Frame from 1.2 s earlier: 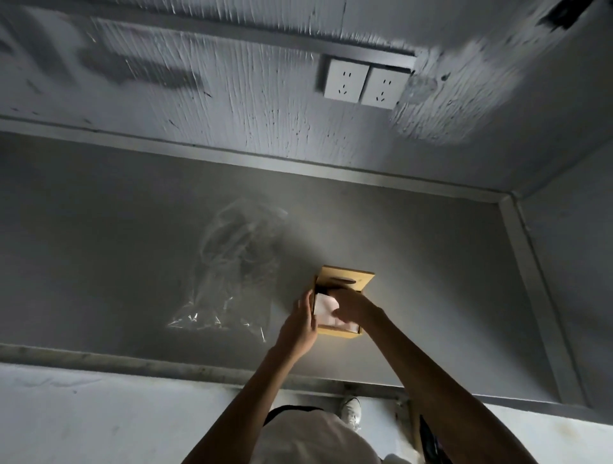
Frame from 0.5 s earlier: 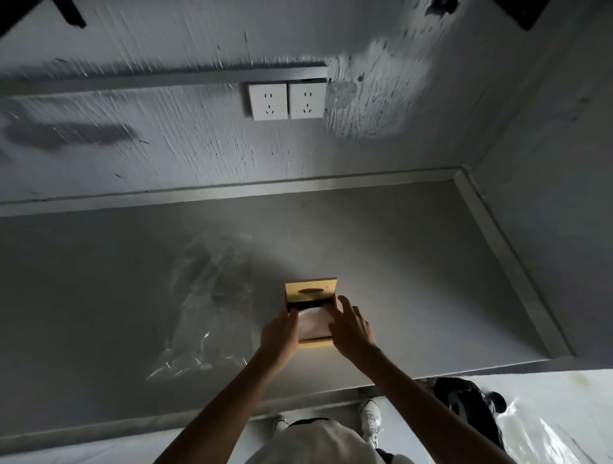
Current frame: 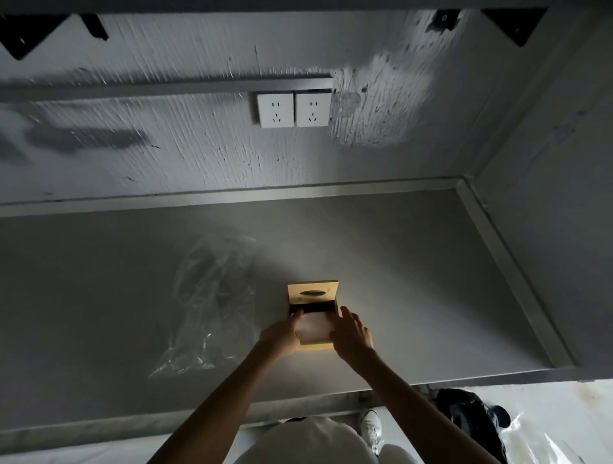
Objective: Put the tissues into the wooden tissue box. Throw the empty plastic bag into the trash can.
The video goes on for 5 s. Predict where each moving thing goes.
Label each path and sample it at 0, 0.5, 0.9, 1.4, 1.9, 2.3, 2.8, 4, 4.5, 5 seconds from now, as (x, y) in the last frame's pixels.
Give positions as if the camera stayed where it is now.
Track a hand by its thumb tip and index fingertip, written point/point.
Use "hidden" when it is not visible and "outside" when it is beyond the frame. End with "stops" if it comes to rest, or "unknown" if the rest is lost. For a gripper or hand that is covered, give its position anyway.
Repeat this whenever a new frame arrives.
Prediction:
wooden tissue box: (313, 318) (313, 318) (313, 321) (313, 297) (315, 276) (316, 270) stops
clear plastic bag: (211, 306) (211, 306) (211, 306) (211, 306) (211, 306) (211, 306) (207, 317) (443, 428) (458, 340) (466, 245)
left hand: (295, 331)/(302, 304) (278, 281)/(278, 279) (296, 333)/(297, 313) (293, 305)/(296, 290) (297, 285)/(303, 276) (149, 331)/(146, 326) (174, 374)/(174, 374) (448, 387)/(458, 360) (388, 294)/(406, 261) (397, 202)/(414, 177)
right hand: (335, 331)/(330, 309) (350, 281)/(334, 282) (331, 330)/(341, 308) (332, 310)/(323, 297) (335, 290)/(329, 276) (264, 314)/(263, 312) (240, 344)/(246, 346) outside outside/(602, 364) (603, 280)/(593, 242)

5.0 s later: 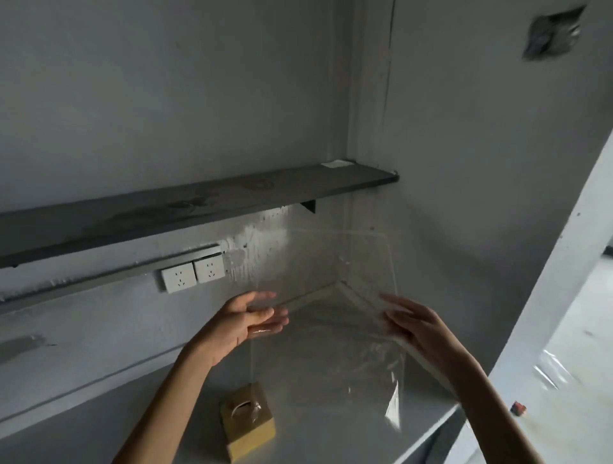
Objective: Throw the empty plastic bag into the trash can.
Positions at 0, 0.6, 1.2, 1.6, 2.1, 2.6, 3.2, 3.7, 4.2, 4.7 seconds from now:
clear plastic bag: (328, 325) (379, 231) (417, 257) (442, 351) outside outside outside outside outside outside
left hand: (272, 313)/(278, 295) (299, 219)/(310, 206) (345, 231)/(356, 228) (437, 340)/(434, 343) outside/(522, 453) outside/(583, 462) outside outside outside outside
right hand: (390, 317)/(381, 299) (468, 218)/(452, 206) (473, 216)/(458, 216) (466, 349)/(470, 323) outside (590, 445)/(568, 428) outside outside outside outside

